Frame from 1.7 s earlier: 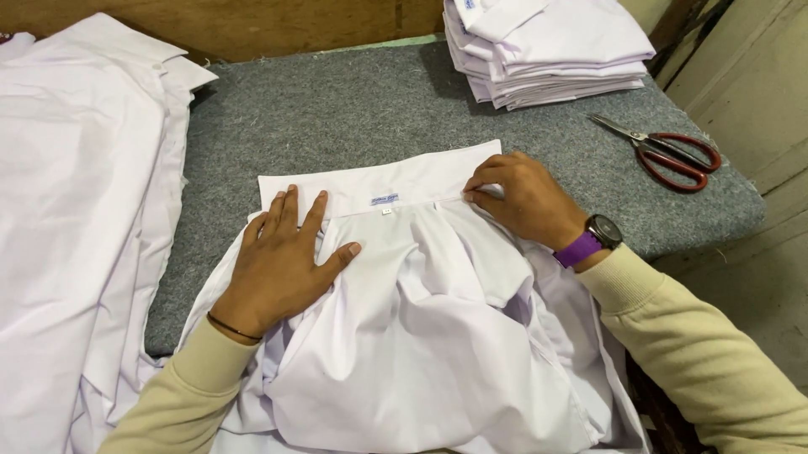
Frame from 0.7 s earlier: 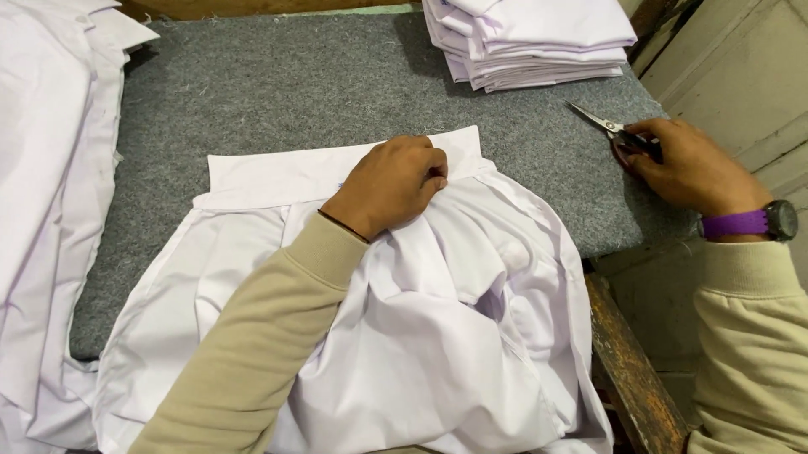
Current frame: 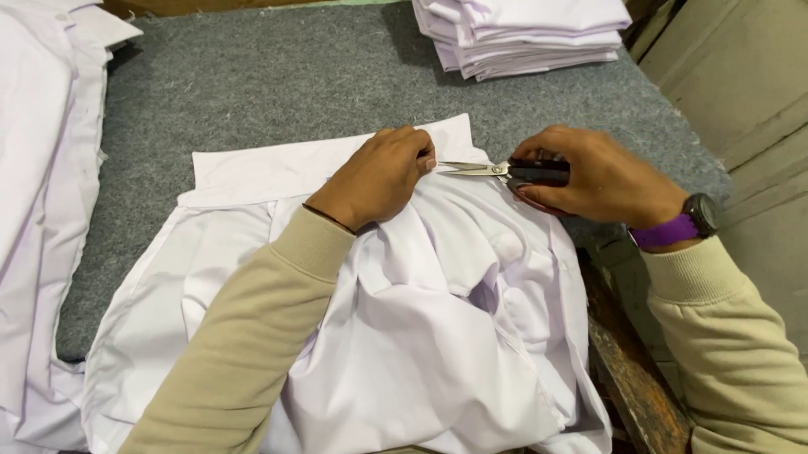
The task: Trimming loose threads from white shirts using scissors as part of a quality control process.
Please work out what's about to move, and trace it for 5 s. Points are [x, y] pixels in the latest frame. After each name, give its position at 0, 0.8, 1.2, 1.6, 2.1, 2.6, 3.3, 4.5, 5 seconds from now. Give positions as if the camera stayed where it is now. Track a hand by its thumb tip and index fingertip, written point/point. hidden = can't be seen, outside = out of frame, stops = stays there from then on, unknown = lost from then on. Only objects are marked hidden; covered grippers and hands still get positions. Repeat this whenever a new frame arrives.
red and black handled scissors: [511, 170] [480, 177] [475, 176] [470, 177] [463, 177] [504, 176] [511, 170] [464, 179] [456, 181]
white collared shirt with blue label: [353, 296] [356, 288] [358, 286] [358, 284] [360, 284] [363, 283] [362, 281] [353, 282] [354, 283]
left hand: [434, 160]/[428, 167] [421, 163]/[427, 167] [417, 164]/[427, 167] [419, 162]/[429, 162] [417, 161]/[428, 164] [428, 159]/[427, 165] [432, 164]/[430, 168] stops
right hand: [523, 194]/[515, 158] [489, 197]/[479, 165] [484, 197]/[473, 164] [480, 194]/[470, 163] [472, 193]/[465, 164] [518, 194]/[505, 164] [524, 188]/[513, 154] [480, 197]/[468, 166] [472, 196]/[460, 165]

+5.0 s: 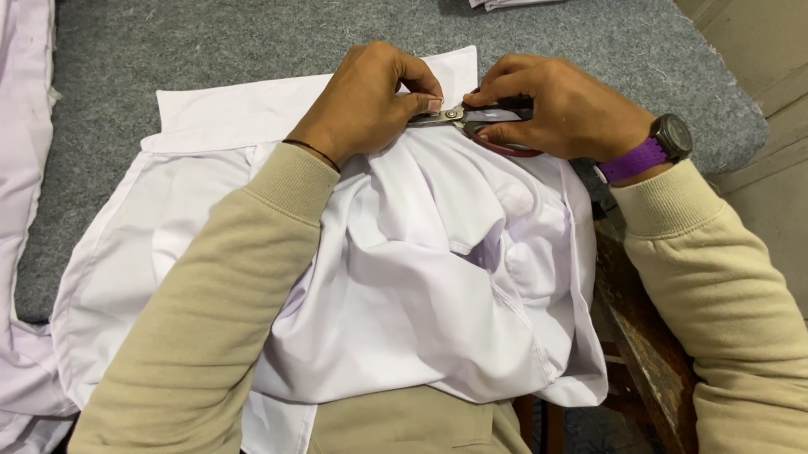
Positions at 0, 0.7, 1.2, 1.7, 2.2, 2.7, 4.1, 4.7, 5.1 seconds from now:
red and black handled scissors: [463, 116] [463, 114] [465, 114] [467, 116] [478, 117] [478, 117] [469, 114] [467, 113] [551, 60]
left hand: [440, 104]/[442, 104] [439, 98]/[439, 103] [436, 92]/[436, 100] [430, 112]/[427, 116] [421, 96]/[421, 104] [427, 122]/[419, 114] [428, 98]/[429, 97] [424, 71]/[419, 78] outside/[236, 14]
right hand: [480, 138]/[466, 103] [475, 137]/[461, 101] [481, 142]/[466, 104] [480, 143]/[466, 106] [487, 148]/[474, 93] [492, 149]/[474, 100] [483, 141]/[467, 100] [488, 130]/[464, 98] [557, 81]/[552, 47]

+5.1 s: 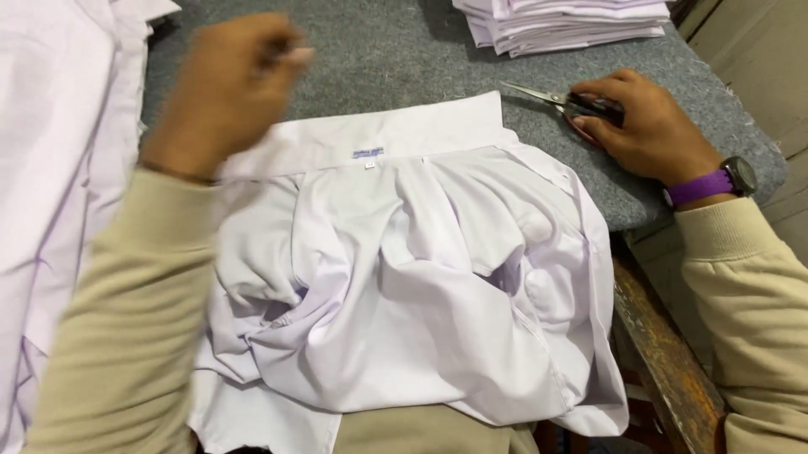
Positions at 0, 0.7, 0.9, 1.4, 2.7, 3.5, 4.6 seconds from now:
red and black handled scissors: [569, 103] [571, 99] [571, 100] [569, 99] [446, 116] [468, 113] [500, 138]
white collared shirt with blue label: [391, 265] [391, 265] [391, 265] [382, 279] [387, 270] [388, 277] [405, 271]
left hand: [309, 55]/[300, 67] [149, 123]/[151, 145] [120, 149]/[122, 93] [201, 194]/[210, 158] [221, 192]/[203, 157] [210, 179]/[217, 153] [340, 199]/[335, 184]
right hand: [575, 121]/[571, 92] [578, 122]/[579, 90] [579, 122]/[577, 91] [581, 121]/[579, 93] [451, 142]/[451, 104] [486, 148]/[483, 110] [512, 167]/[519, 127]

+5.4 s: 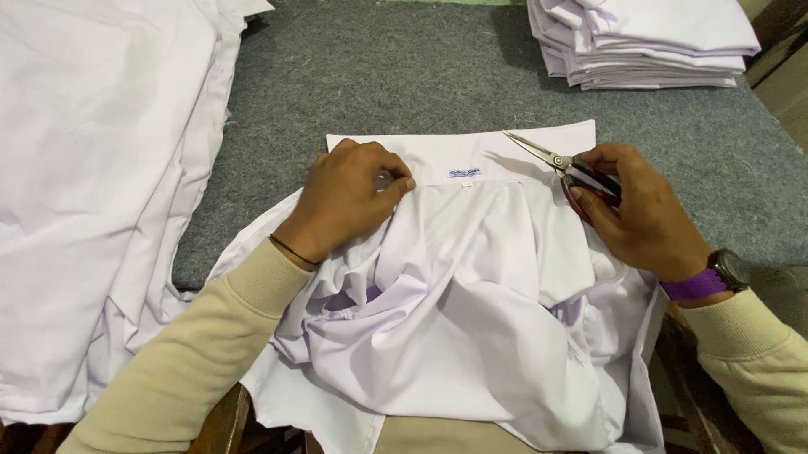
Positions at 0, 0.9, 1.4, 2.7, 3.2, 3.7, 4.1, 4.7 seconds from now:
red and black handled scissors: [569, 166] [500, 220] [528, 225] [428, 188] [423, 192] stops
left hand: [410, 181]/[409, 179] [416, 217]/[412, 208] [265, 136]/[261, 132] [355, 198]/[354, 182] [342, 174]/[345, 177] [336, 164]/[336, 170] [338, 197]/[345, 180] [330, 197]/[338, 196]
right hand: [577, 196]/[588, 160] [520, 244]/[499, 212] [549, 257]/[529, 219] [443, 212]/[443, 175] [441, 217]/[438, 178] stops

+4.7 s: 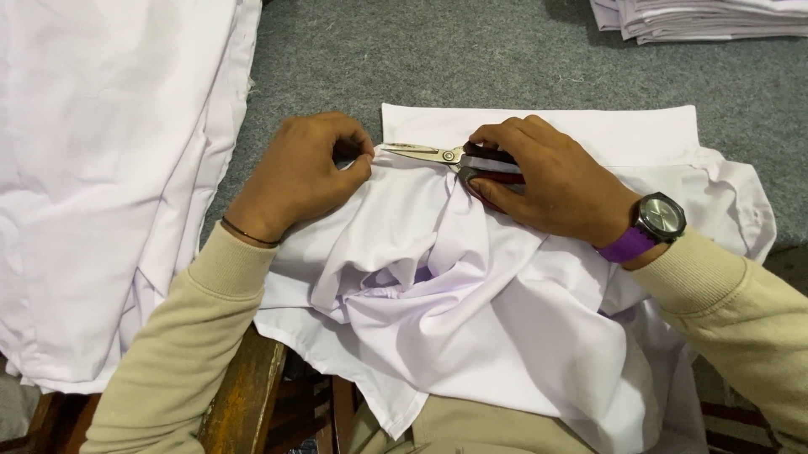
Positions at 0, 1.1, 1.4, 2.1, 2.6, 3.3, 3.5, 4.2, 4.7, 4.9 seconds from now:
left hand: [363, 162]/[371, 161] [371, 154]/[372, 140] [374, 154]/[371, 139] [374, 151]/[373, 138] [374, 154]/[375, 139] [373, 155]/[376, 142] [378, 157]/[376, 146] [372, 140]/[369, 148] [365, 131]/[361, 141] [362, 130]/[359, 142]
right hand: [478, 187]/[474, 144] [475, 189]/[471, 147] [475, 186]/[472, 146] [472, 185]/[474, 142] [472, 190]/[471, 145] [467, 189]/[469, 144] [478, 176]/[482, 135] [468, 187]/[461, 150] stops

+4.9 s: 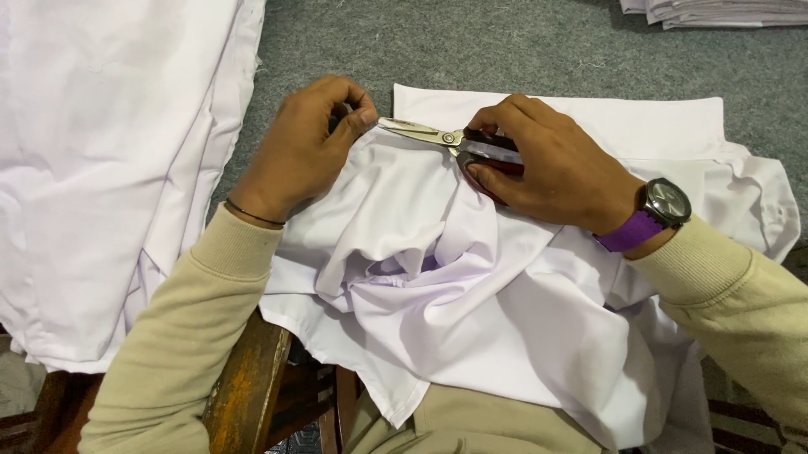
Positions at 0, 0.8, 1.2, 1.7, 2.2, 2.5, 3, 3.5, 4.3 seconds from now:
red and black handled scissors: [461, 141] [424, 138] [422, 135] [416, 134] [418, 134] [416, 132] [419, 130] [493, 136] [455, 147]
left hand: [371, 111]/[368, 124] [367, 122]/[375, 127] [371, 116]/[376, 124] [372, 115]/[374, 122] [370, 111]/[372, 120] [371, 110]/[373, 121] [365, 100]/[367, 110] [383, 142]/[388, 130] [366, 124]/[371, 133]
right hand: [479, 172]/[474, 130] [439, 165]/[435, 131] [435, 165]/[432, 124] [430, 159]/[424, 121] [430, 168]/[425, 124] [429, 161]/[421, 122] [426, 164]/[426, 120] [511, 171]/[502, 126] [474, 177]/[460, 142]

